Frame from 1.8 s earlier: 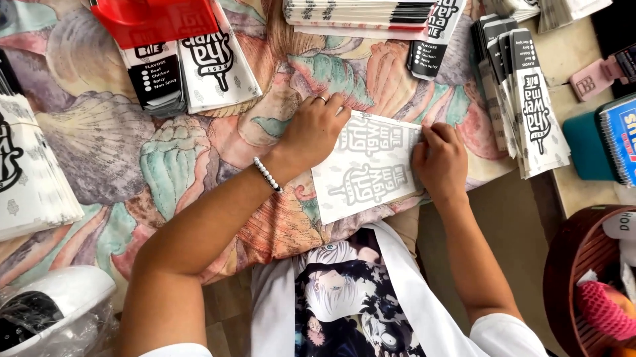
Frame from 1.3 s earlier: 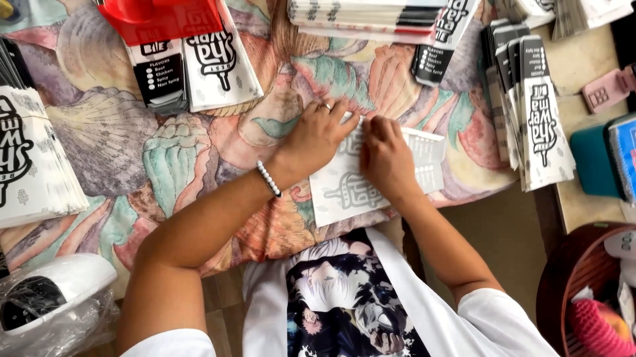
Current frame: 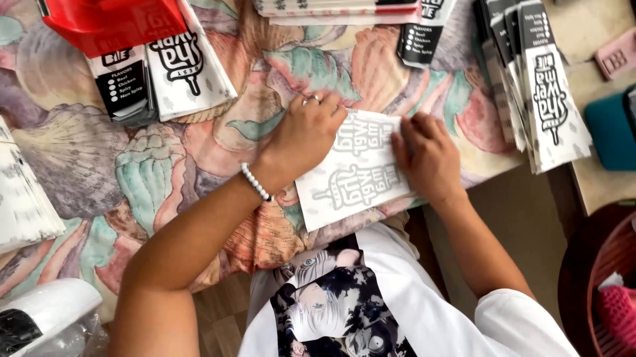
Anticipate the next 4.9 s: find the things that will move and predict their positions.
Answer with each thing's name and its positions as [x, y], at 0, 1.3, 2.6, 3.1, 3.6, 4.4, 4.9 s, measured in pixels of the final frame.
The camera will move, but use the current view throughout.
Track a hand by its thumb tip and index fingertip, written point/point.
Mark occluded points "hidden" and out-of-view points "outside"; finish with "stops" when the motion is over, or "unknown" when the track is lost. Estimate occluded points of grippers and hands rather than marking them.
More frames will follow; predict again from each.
printed shawarma paper wrapper: [360, 167] [390, 107] [383, 142] [378, 150] stops
left hand: [336, 120]/[343, 110] [345, 153]/[350, 134] [312, 166]/[319, 163] [310, 173]/[312, 173] [310, 175]/[314, 177] stops
right hand: [395, 134]/[401, 121] [434, 128]/[437, 144] [347, 196]/[343, 185] [353, 177]/[351, 175] [353, 175]/[350, 172] [370, 174]/[367, 172] [387, 175]/[382, 172]

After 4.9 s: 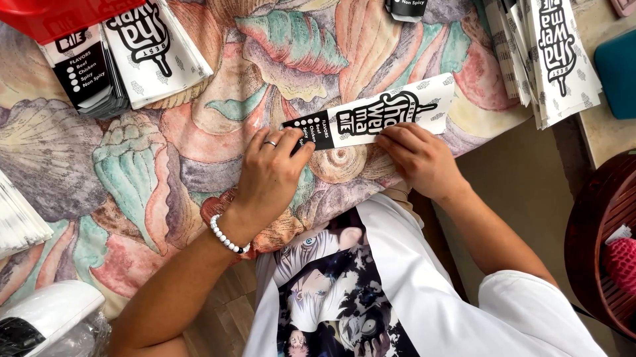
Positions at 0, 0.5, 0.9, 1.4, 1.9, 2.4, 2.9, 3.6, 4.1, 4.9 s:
printed shawarma paper wrapper: [368, 118] [369, 117] [369, 116] [369, 115] [375, 130] [383, 121] [389, 123] [374, 116] stops
left hand: [299, 151]/[310, 148] [300, 152]/[308, 152] [302, 154]/[309, 153] [303, 155]/[311, 148] [311, 175]/[336, 151] [308, 159]/[344, 142] [328, 160]/[359, 139] [307, 146]/[335, 144] [307, 148]/[337, 141] [317, 150]/[336, 143]
right hand: [385, 144]/[379, 141] [404, 141]/[399, 137] [414, 139]/[406, 136] [407, 139]/[404, 136] [356, 158]/[341, 154] [385, 138]/[372, 139] [404, 146]/[397, 143] [417, 139]/[408, 136] [369, 132]/[355, 118] [448, 94]/[443, 79]

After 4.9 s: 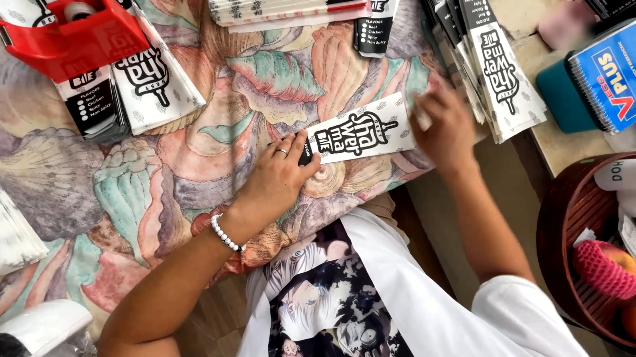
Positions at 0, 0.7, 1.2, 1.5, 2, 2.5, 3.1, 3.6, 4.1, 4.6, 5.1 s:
printed shawarma paper wrapper: [348, 137] [346, 135] [348, 135] [341, 139] [347, 142] [349, 145] [324, 100] [438, 112] [481, 65] stops
left hand: [298, 166]/[316, 160] [281, 161]/[291, 165] [281, 165]/[291, 163] [281, 166]/[290, 161] [300, 145]/[290, 140] [296, 154]/[293, 145] [257, 102]/[267, 107] [327, 109]/[300, 116] [297, 49]/[290, 38] [296, 60]/[295, 45] [283, 22]/outside
right hand: [414, 114]/[408, 102] [397, 154]/[393, 152] [315, 154]/[303, 141] [379, 122]/[364, 112] [390, 113]/[385, 103] [375, 116]/[381, 103] [467, 93]/[462, 96] [442, 76]/[440, 86] outside [624, 17]/outside outside

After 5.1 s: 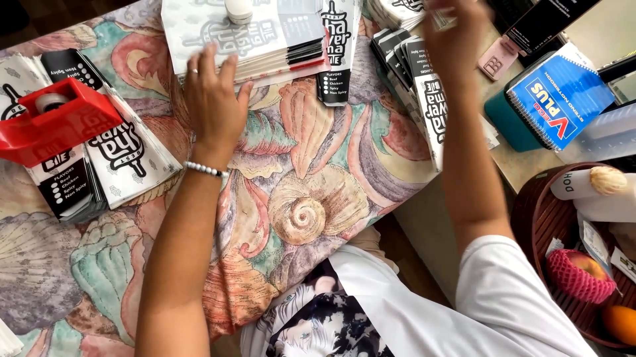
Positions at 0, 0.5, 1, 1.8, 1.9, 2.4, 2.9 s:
printed shawarma paper wrapper: [243, 30] [240, 15] [235, 26] [233, 32] [235, 33] [233, 30] [238, 33]
left hand: [249, 82]/[236, 55] [211, 65]/[207, 55] [197, 47]/[166, 40] [194, 59]/[190, 56] [194, 60]/[180, 49] [192, 52]/[174, 49] [197, 51]/[173, 46]
right hand: [427, 11]/[429, 7] [221, 66]/[212, 55] [228, 33]/[224, 20] [216, 56]/[216, 55] [217, 58]/[217, 54] [217, 46]/[225, 45] [214, 53]/[229, 50]

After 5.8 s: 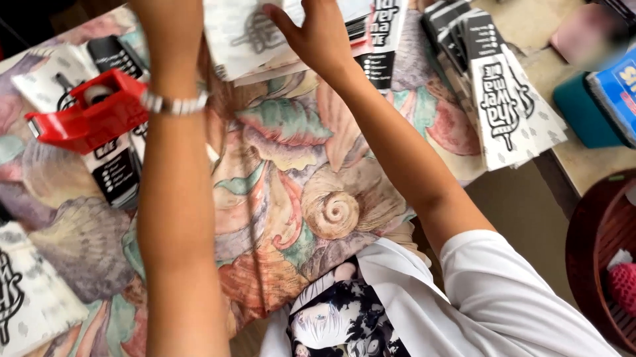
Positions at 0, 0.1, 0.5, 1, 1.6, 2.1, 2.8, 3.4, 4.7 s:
printed shawarma paper wrapper: hidden hidden [304, 133] [297, 146] [298, 124] [304, 139] [295, 118] [304, 115] [303, 123]

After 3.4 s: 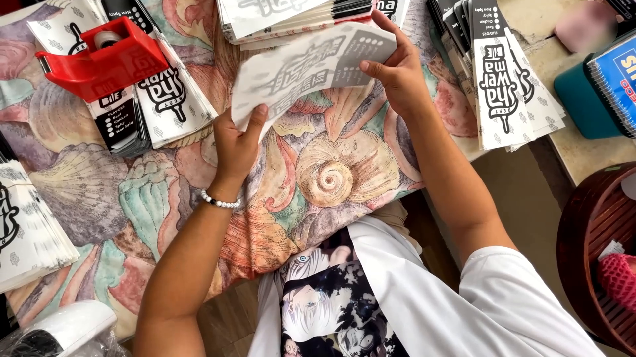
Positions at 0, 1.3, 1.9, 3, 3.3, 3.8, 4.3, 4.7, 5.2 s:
printed shawarma paper wrapper: [308, 71] [306, 71] [296, 84] [331, 165] [332, 163] [331, 163] [334, 164] [334, 164] [340, 162]
left hand: [266, 111]/[266, 96] [255, 102]/[257, 88] [261, 115]/[270, 103] [274, 117]/[276, 119] [272, 114]/[276, 117] [270, 114]/[275, 117] [279, 118]/[276, 119] [261, 122]/[257, 120] [281, 135]/[292, 116]
right hand: [360, 68]/[375, 15] [348, 51]/[368, 6] [312, 34]/[311, 37] [314, 117]/[315, 116] [322, 116]/[316, 116] [323, 117]/[310, 117] [328, 120]/[301, 117] [325, 117]/[290, 117] [335, 112]/[309, 118]

